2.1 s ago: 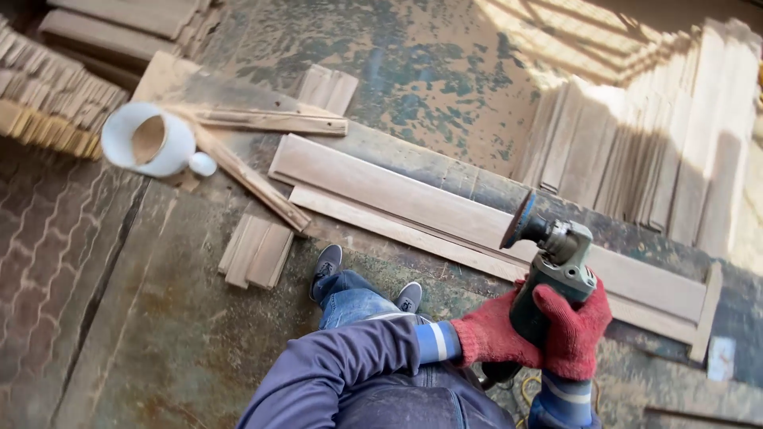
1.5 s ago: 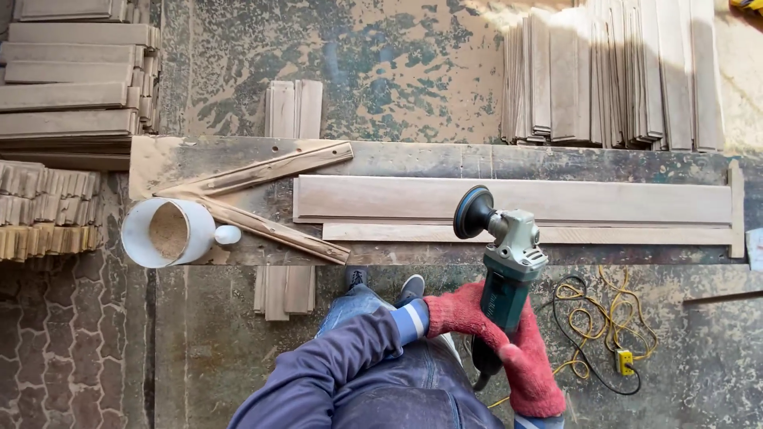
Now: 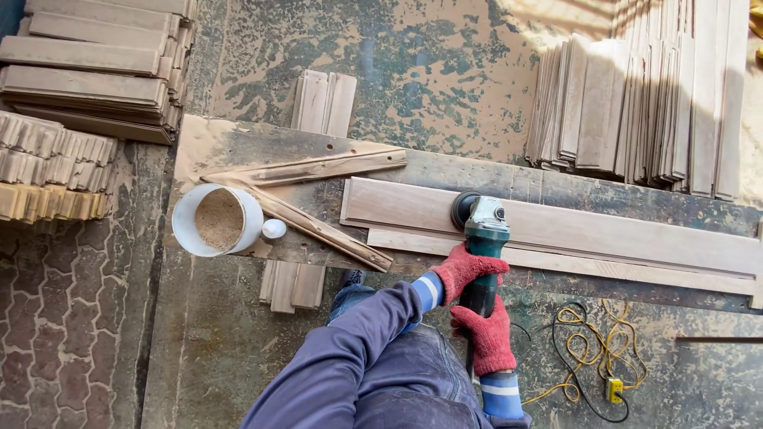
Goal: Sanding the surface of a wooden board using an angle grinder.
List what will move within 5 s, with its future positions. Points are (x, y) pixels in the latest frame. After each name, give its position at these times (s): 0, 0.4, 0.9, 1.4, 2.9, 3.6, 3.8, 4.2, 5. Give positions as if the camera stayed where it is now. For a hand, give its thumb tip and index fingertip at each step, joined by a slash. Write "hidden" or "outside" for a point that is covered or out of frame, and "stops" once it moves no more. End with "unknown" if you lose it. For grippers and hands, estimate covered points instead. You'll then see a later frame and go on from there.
teal and silver angle grinder: (484, 248) (481, 246) (465, 241) (436, 235) (405, 234) (511, 245) (528, 247) (523, 253) (445, 242)
left hand: (502, 269)/(496, 256) (498, 265)/(494, 250) (482, 260)/(478, 246) (454, 252)/(449, 238) (423, 247)/(419, 234) (529, 266)/(523, 256) (547, 267)/(540, 257) (540, 273)/(535, 261) (463, 260)/(457, 244)
right hand: (457, 312)/(470, 299) (455, 306)/(468, 293) (443, 304)/(456, 291) (421, 302)/(434, 287) (399, 304)/(412, 281) (485, 307)/(497, 299) (497, 305)/(508, 297) (491, 312)/(501, 300) (430, 310)/(442, 294)

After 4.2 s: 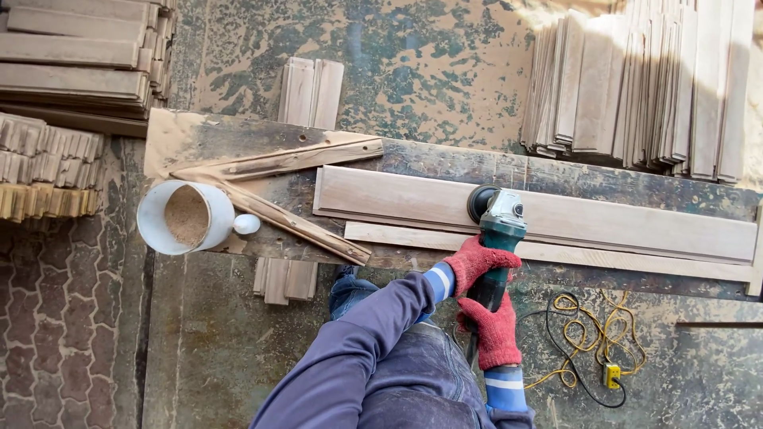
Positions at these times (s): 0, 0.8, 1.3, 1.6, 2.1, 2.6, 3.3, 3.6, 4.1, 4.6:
teal and silver angle grinder: (498, 243) (417, 234) (355, 235) (314, 233) (419, 238) (388, 233) (392, 223) (393, 222) (501, 241) (443, 236)
left hand: (514, 264)/(511, 251) (434, 253)/(430, 236) (374, 248)/(372, 236) (349, 235)/(341, 227) (432, 257)/(431, 243) (407, 247)/(403, 236) (412, 236)/(405, 224) (420, 233)/(407, 226) (517, 260)/(512, 246) (462, 250)/(459, 244)
right hand: (466, 304)/(477, 292) (402, 304)/(416, 287) (355, 308)/(369, 281) (309, 308)/(336, 286) (405, 308)/(418, 292) (385, 304)/(400, 282) (387, 294)/(401, 275) (384, 292)/(407, 279) (472, 302)/(482, 293) (432, 304)/(443, 288)

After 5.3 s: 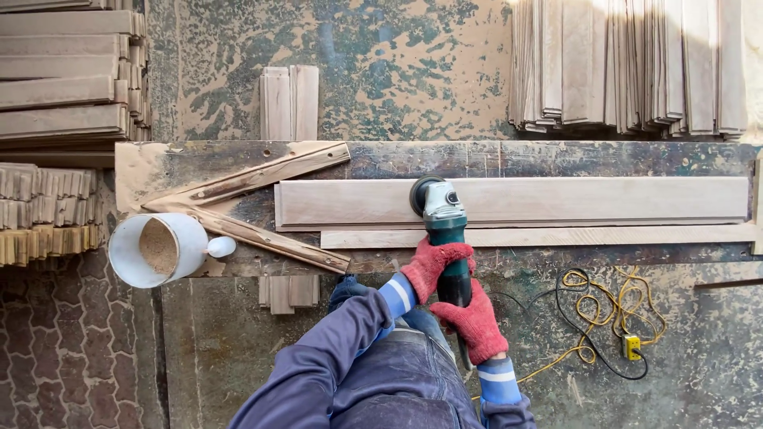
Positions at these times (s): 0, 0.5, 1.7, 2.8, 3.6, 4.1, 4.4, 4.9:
teal and silver angle grinder: (447, 236) (444, 242) (403, 240) (321, 243) (312, 250) (305, 247) (323, 245) (332, 242)
left hand: (467, 252)/(462, 242) (463, 260)/(458, 247) (423, 256)/(420, 245) (341, 253)/(345, 248) (332, 259)/(335, 252) (347, 244)/(337, 241) (355, 246)/(348, 240) (365, 244)/(356, 235)
right hand: (435, 308)/(450, 294) (430, 316)/(443, 298) (400, 315)/(411, 295) (335, 318)/(350, 288) (336, 324)/(348, 280) (320, 317)/(341, 285) (333, 320)/(354, 290) (337, 315)/(355, 293)

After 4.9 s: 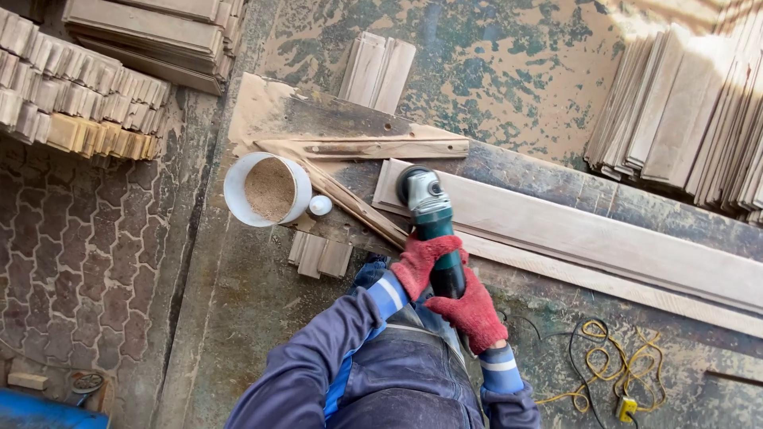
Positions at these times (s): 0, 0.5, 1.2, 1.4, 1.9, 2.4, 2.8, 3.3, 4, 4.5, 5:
teal and silver angle grinder: (435, 230) (545, 256) (423, 231) (427, 231) (504, 255) (501, 256) (459, 240) (433, 211) (540, 240) (444, 211) (418, 206)
left hand: (468, 243)/(452, 230) (563, 279)/(544, 258) (449, 244)/(436, 234) (450, 245)/(439, 237) (521, 281)/(506, 260) (521, 278)/(506, 259) (483, 256)/(469, 243) (464, 222)/(448, 213) (561, 263)/(542, 245) (467, 228)/(454, 214) (446, 221)/(434, 210)
right hand: (428, 302)/(447, 286) (504, 309)/(526, 307) (394, 299)/(422, 277) (402, 298)/(428, 278) (462, 308)/(486, 303) (461, 308)/(485, 303) (424, 303)/(450, 281) (427, 286)/(444, 262) (494, 294)/(514, 295) (417, 284)/(440, 276) (399, 280)/(421, 268)

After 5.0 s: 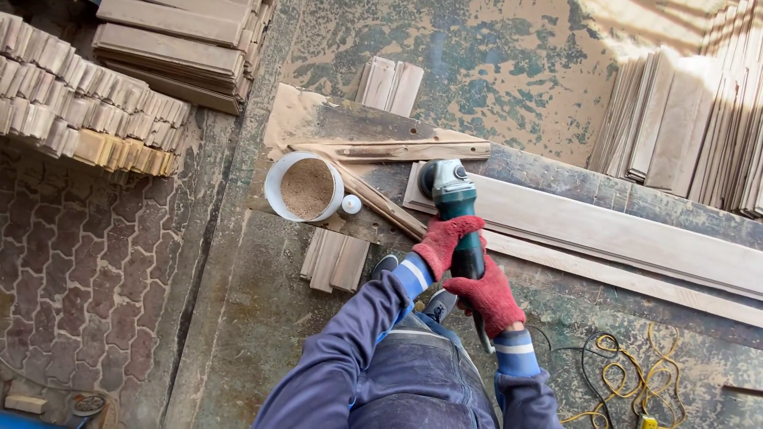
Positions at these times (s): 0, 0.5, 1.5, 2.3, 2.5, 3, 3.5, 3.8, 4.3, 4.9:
teal and silver angle grinder: (458, 211) (479, 217) (494, 221) (445, 227) (475, 234) (465, 226) (547, 251) (513, 235) (598, 258) (533, 247)
left hand: (486, 226)/(471, 216) (503, 232)/(486, 220) (518, 236)/(500, 223) (476, 239)/(459, 230) (493, 252)/(486, 242) (493, 242)/(476, 230) (572, 277)/(552, 256) (539, 254)/(516, 241) (619, 281)/(595, 264) (559, 266)/(538, 253)
right hand: (444, 284)/(463, 273) (454, 286)/(476, 279) (468, 291)/(490, 284) (435, 300)/(456, 288) (461, 306)/(472, 295) (445, 296)/(468, 286) (508, 310)/(529, 308) (495, 305)/(514, 297) (563, 315)/(580, 317) (516, 316)/(535, 310)

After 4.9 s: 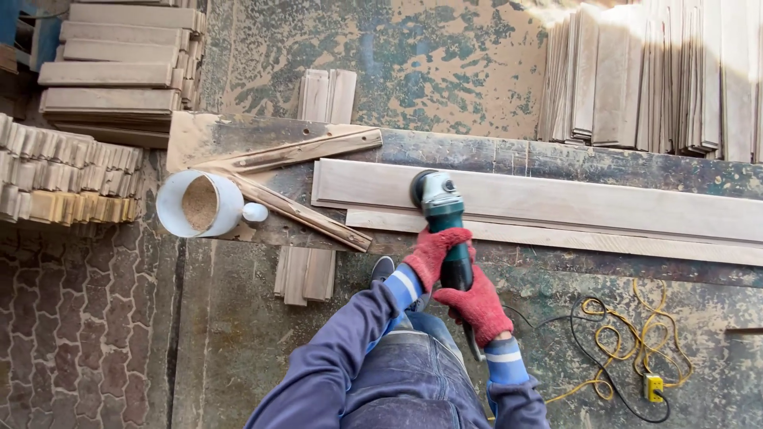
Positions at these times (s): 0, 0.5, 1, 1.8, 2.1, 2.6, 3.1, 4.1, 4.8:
teal and silver angle grinder: (446, 223) (441, 221) (534, 230) (576, 230) (580, 235) (496, 233) (579, 244) stops
left hand: (473, 235)/(460, 227) (469, 233)/(455, 225) (555, 247)/(545, 238) (603, 245)/(580, 234) (603, 252)/(588, 242) (526, 245)/(506, 237) (605, 259)/(583, 247) (606, 261)/(582, 249) (604, 261)/(590, 252)
right hand: (436, 294)/(457, 284) (432, 294)/(455, 283) (521, 283)/(522, 277) (556, 284)/(571, 274) (562, 292)/(565, 277) (481, 291)/(497, 274) (553, 296)/(567, 288) (550, 293)/(564, 285) (555, 304)/(557, 285)

